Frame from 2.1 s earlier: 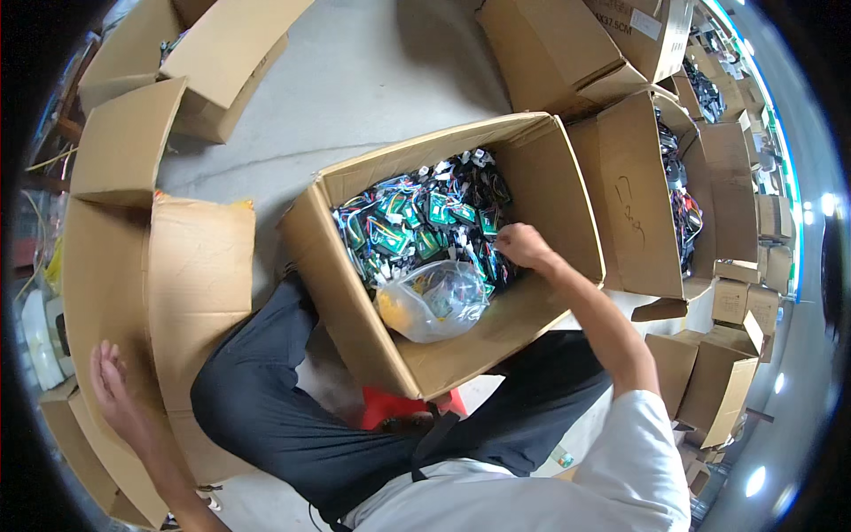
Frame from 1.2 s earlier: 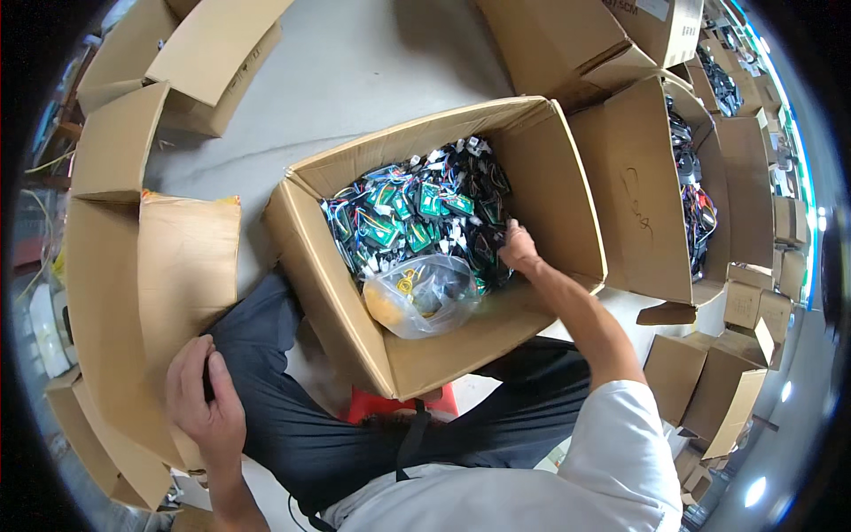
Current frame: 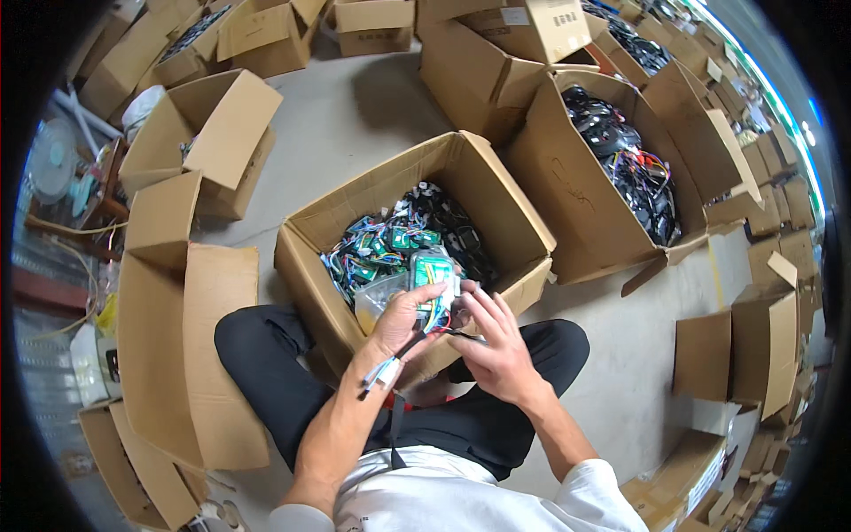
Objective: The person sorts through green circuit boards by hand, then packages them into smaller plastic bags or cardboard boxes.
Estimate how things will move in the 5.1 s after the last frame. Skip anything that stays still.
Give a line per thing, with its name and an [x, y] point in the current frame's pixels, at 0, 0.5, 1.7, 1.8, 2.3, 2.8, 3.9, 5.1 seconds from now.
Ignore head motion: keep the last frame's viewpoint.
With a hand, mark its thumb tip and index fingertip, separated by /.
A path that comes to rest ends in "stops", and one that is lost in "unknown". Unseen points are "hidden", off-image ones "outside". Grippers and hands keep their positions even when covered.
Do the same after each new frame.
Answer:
pair of black display modules with green circuit boards: [435, 286] [464, 341] [393, 362] [360, 357] [345, 358] [360, 330] [346, 327] [159, 415]
yellow rubber band: hidden hidden hidden hidden [410, 301] [395, 333] [391, 358] hidden
left hand: [441, 281]/[457, 271] [425, 341]/[446, 349] [372, 377]/[385, 367] [340, 369]/[359, 363] [324, 369]/[349, 361] [341, 352]/[366, 342] [328, 348]/[351, 344] [165, 418]/[172, 419]
right hand: [474, 343]/[461, 332] [473, 308]/[483, 266] [412, 292]/[418, 278] [403, 286]/[404, 282] [412, 302]/[417, 301] [396, 338]/[401, 342] [496, 329]/[447, 329] [386, 286]/[394, 288]

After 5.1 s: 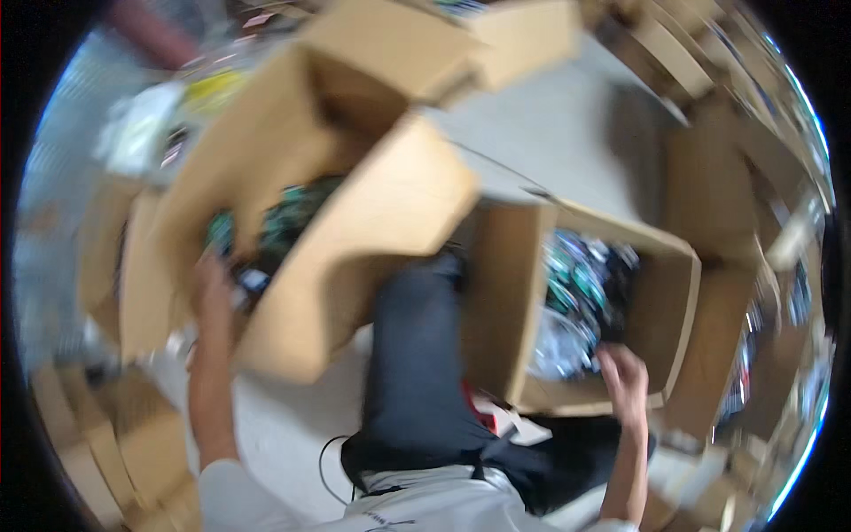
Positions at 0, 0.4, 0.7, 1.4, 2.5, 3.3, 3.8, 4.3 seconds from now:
pair of black display modules with green circuit boards: hidden [608, 328] [585, 319] [665, 371] [608, 471] [612, 462] [609, 437] [599, 433]
left hand: [227, 243]/[233, 247] [288, 207]/[281, 197] [436, 262]/[434, 241] [626, 382]/[630, 370] [586, 475]/[622, 437] [600, 487]/[603, 456] [599, 475]/[601, 421] [585, 452]/[587, 432]
right hand: [608, 363]/[607, 366] [600, 332]/[610, 332] [587, 323]/[592, 318] [664, 413]/[661, 406] [618, 483]/[634, 458] [621, 463]/[649, 441] [641, 417]/[650, 399] [612, 418]/[639, 400]

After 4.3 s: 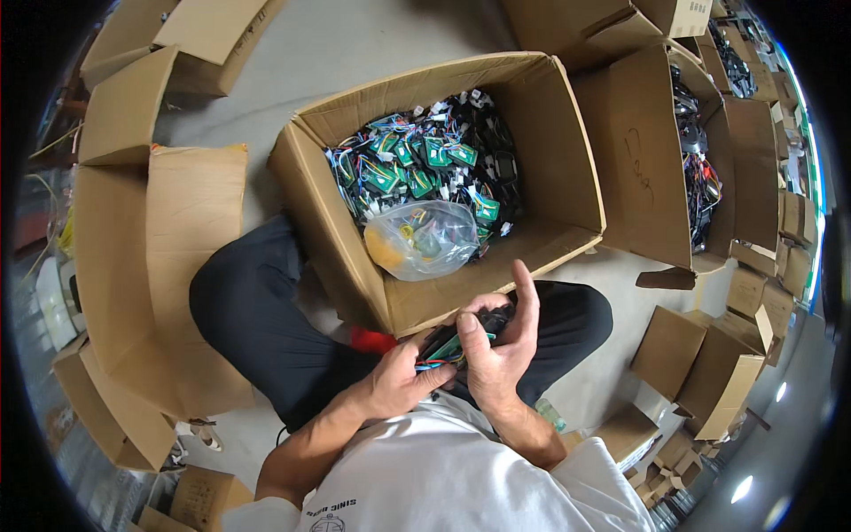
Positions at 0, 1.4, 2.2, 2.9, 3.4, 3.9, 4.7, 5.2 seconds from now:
pair of black display modules with green circuit boards: [461, 338] [399, 348] [430, 337] [425, 367] [388, 366] [125, 305] hidden hidden
yellow rubber band: hidden [431, 336] [456, 363] [479, 387] hidden hidden hidden hidden
left hand: [457, 367]/[459, 335] [388, 383]/[422, 360] [415, 356]/[408, 344] [411, 399]/[418, 361] [379, 377]/[368, 360] [135, 310]/[145, 308] [194, 301]/[189, 286] [206, 282]/[203, 270]
right hand: [461, 316]/[511, 264] [450, 343]/[451, 345] [481, 474]/[463, 395] [612, 333]/[533, 291] [586, 440]/[482, 282] [424, 294]/[437, 258] [429, 183]/[447, 134] [495, 129]/[491, 123]

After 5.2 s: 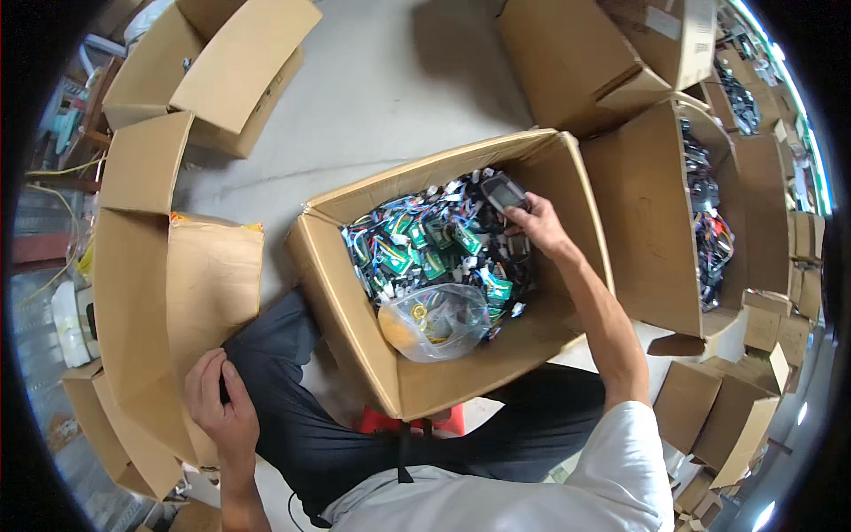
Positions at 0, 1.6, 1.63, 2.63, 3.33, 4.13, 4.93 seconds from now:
black LCD module with green circuit board: [504, 194] [341, 310] [352, 311] [345, 303] [483, 446] [478, 431] [368, 400]
black LCD module with green circuit board: hidden [519, 252] [520, 241] [445, 238] [490, 459] [486, 440] [365, 402]
left hand: [228, 365]/[225, 354] [332, 280]/[369, 277] [339, 284]/[378, 285] [334, 279]/[357, 283] [490, 490]/[502, 442] [476, 468]/[470, 425] [351, 424]/[366, 400]
right hand: [508, 214]/[504, 206] [541, 225]/[537, 235] [545, 228]/[539, 238] [471, 238]/[464, 235] [468, 473]/[474, 422] [487, 421]/[508, 382] [440, 317]/[443, 315]

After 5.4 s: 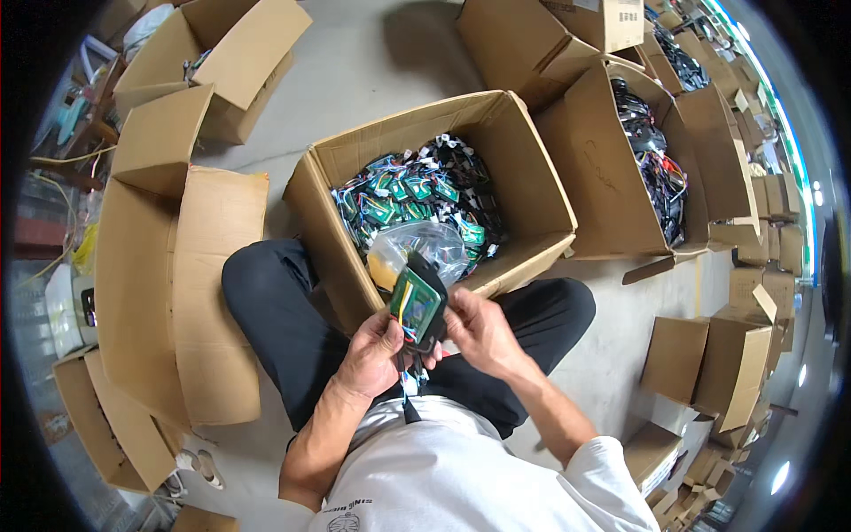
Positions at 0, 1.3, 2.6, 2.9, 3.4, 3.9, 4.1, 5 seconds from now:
black LCD module with green circuit board: [423, 302] [467, 327] [395, 323] [303, 289] [314, 291] [361, 309] [372, 327] [383, 373]
black LCD module with green circuit board: [416, 305] [466, 338] [400, 330] [308, 296] [319, 298] [367, 318] [376, 334] [383, 365]
yellow rubber band: [447, 307] hidden hidden [309, 295] [330, 286] [328, 332] [342, 339] [417, 369]
left hand: [387, 323]/[423, 311] [444, 352]/[438, 326] [382, 342]/[376, 318] [311, 318]/[292, 298] [310, 320]/[289, 302] [340, 344]/[315, 319] [352, 351]/[333, 326] [364, 385]/[359, 359]
right hand: [440, 313]/[442, 320] [541, 351]/[493, 305] [512, 376]/[433, 270] [355, 401]/[339, 340] [356, 356]/[351, 333] [502, 266]/[439, 294] [508, 230]/[430, 219] [453, 401]/[421, 364]

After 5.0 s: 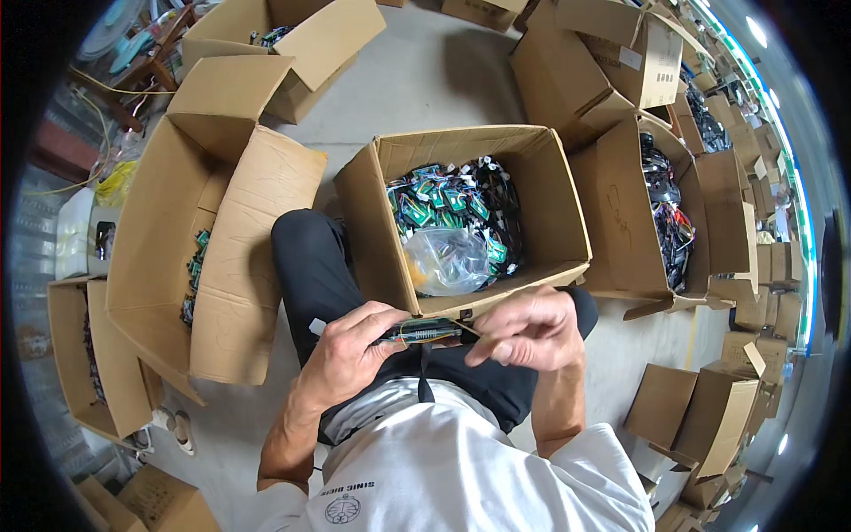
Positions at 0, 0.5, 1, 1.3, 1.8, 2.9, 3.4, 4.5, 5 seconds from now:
black LCD module with green circuit board: [425, 334] [434, 340] [441, 319] [451, 334] [438, 278] [430, 271] [414, 246] [460, 280] [436, 277]
black LCD module with green circuit board: [427, 327] [436, 328] [441, 303] [458, 320] [429, 275] [445, 282] [492, 303] [489, 308] [469, 293]
yellow rubber band: [464, 327] [442, 331] [445, 318] [465, 333] [440, 313] hidden hidden hidden hidden
left hand: [403, 345]/[407, 316] [399, 353]/[415, 325] [402, 341]/[421, 313] [420, 355]/[439, 328] [411, 305]/[425, 304] [440, 304]/[430, 273] [405, 273]/[401, 253] [415, 307]/[434, 287] [418, 296]/[418, 279]
right hand: [497, 354]/[477, 316] [501, 310]/[481, 268] [483, 349]/[491, 339] [500, 342]/[510, 339] [462, 301]/[457, 301] [459, 286]/[461, 274] [510, 299]/[502, 291] [506, 298]/[493, 275] [497, 287]/[482, 282]

